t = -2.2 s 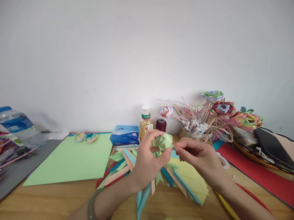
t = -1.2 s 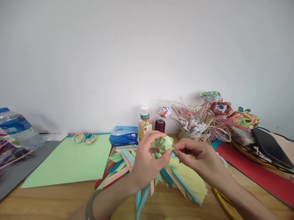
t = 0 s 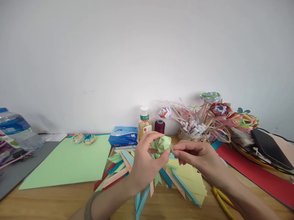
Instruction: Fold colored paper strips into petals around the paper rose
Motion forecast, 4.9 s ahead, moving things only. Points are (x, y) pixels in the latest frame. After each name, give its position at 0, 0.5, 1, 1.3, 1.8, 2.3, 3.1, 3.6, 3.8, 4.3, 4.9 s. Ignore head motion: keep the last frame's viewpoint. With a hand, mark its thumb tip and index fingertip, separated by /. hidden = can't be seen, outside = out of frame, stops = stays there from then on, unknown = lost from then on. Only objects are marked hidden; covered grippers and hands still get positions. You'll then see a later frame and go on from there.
green, yellow and red paper rose: (163, 146) (163, 146) (164, 145) (164, 145) (165, 145) (167, 146) (172, 165) (167, 149) (168, 151) (163, 146) (166, 148)
left hand: (167, 150)/(166, 137) (168, 151)/(167, 138) (168, 148)/(166, 136) (169, 148)/(167, 137) (169, 149)/(167, 137) (167, 150)/(166, 132) (165, 141)/(185, 156) (168, 148)/(169, 137) (171, 155)/(171, 140) (166, 154)/(170, 148) (162, 152)/(174, 156)
right hand: (171, 152)/(168, 155) (170, 152)/(172, 157) (171, 149)/(170, 154) (173, 149)/(173, 156) (174, 151)/(172, 155) (177, 150)/(174, 155) (193, 161)/(177, 157) (178, 142)/(177, 144) (178, 144)/(179, 151) (177, 144)/(179, 151) (175, 149)/(175, 153)

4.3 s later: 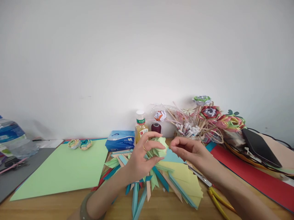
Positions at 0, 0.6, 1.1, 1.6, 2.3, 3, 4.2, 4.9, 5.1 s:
green, yellow and red paper rose: (158, 149) (160, 151) (162, 152) (162, 153) (160, 151) (159, 148) (166, 153) (166, 154) (165, 156)
left hand: (161, 156)/(164, 150) (157, 154)/(168, 157) (163, 157)/(171, 163) (162, 157)/(169, 162) (163, 157)/(172, 160) (164, 157)/(169, 154) (160, 146)/(166, 143) (164, 151)/(166, 142) (165, 152)/(166, 143)
right hand: (170, 146)/(173, 153) (169, 151)/(169, 155) (168, 154)/(174, 159) (171, 157)/(171, 160) (168, 154)/(168, 157) (179, 143)/(181, 157) (178, 148)/(174, 147) (178, 147)/(172, 145) (177, 144)/(178, 144)

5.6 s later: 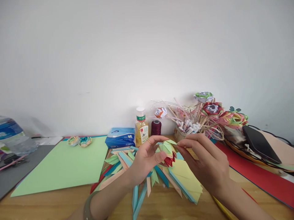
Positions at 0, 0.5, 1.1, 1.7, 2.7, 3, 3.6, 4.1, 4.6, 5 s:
green, yellow and red paper rose: (166, 153) (166, 153) (165, 152) (166, 152) (167, 154) (165, 152) (160, 150) stops
left hand: (168, 151)/(168, 141) (167, 151)/(168, 141) (167, 151)/(167, 140) (166, 152)/(167, 140) (166, 153)/(168, 142) (163, 146)/(167, 140) (158, 136)/(164, 145) (156, 133)/(164, 146) (153, 133)/(161, 141) (155, 135)/(160, 145)
right hand: (179, 142)/(179, 147) (178, 142)/(176, 143) (179, 142)/(179, 147) (179, 142)/(174, 142) (180, 141)/(175, 141) (175, 141)/(175, 145) (171, 137)/(178, 150) (168, 146)/(174, 155) (172, 141)/(171, 142) (170, 151)/(166, 149)

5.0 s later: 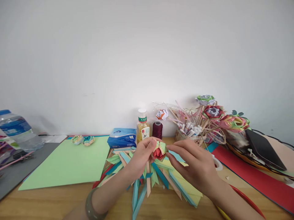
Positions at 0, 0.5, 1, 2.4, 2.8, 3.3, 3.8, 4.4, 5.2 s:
green, yellow and red paper rose: (158, 150) (160, 150) (165, 155) (159, 144) (159, 143) (160, 143) (163, 146) (159, 145) (162, 153)
left hand: (156, 137)/(161, 146) (159, 138)/(164, 147) (165, 145)/(170, 144) (165, 150)/(156, 130) (165, 151)/(155, 128) (164, 151)/(155, 128) (150, 131)/(164, 139) (160, 147)/(164, 135) (167, 163)/(166, 143)
right hand: (170, 152)/(167, 150) (171, 148)/(167, 149) (172, 146)/(170, 153) (169, 150)/(167, 150) (170, 150)/(169, 150) (170, 149)/(169, 153) (178, 153)/(170, 155) (173, 144)/(171, 144) (171, 149)/(169, 150)

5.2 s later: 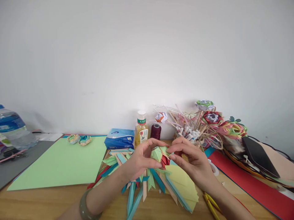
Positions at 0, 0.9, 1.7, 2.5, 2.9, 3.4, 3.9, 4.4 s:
green, yellow and red paper rose: (161, 157) (163, 161) (164, 162) (160, 152) stops
left hand: (165, 168)/(164, 147) (163, 172)/(166, 151) (167, 177)/(167, 152) (158, 159)/(167, 156) (156, 161)/(167, 162) (160, 163)/(165, 161) (160, 162)/(164, 160) (162, 164)/(165, 162)
right hand: (170, 153)/(168, 155) (171, 156)/(168, 157) (172, 150)/(174, 159) (168, 151)/(170, 159) (166, 153)/(167, 159) (167, 154)/(168, 159) (168, 155)/(166, 155) (165, 157)/(166, 157)

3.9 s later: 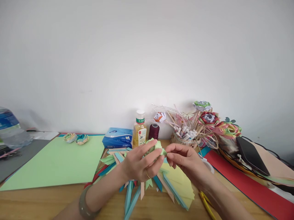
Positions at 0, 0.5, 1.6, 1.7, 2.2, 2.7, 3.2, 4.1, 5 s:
green, yellow and red paper rose: (157, 150) (156, 152) (156, 152) (156, 152) (156, 151) (156, 152) (157, 154) (160, 157) (159, 156)
left hand: (158, 161)/(162, 160) (160, 163)/(163, 161) (160, 162)/(164, 160) (161, 162)/(164, 160) (160, 162)/(163, 159) (160, 163)/(163, 160) (162, 164)/(163, 165) (161, 168)/(162, 170) (158, 167)/(161, 166)
right hand: (166, 154)/(164, 155) (163, 156)/(164, 156) (164, 154)/(164, 156) (165, 153)/(163, 155) (165, 152)/(163, 151) (164, 153)/(162, 156) (166, 157)/(166, 161) (166, 165)/(170, 166) (163, 164)/(168, 165)

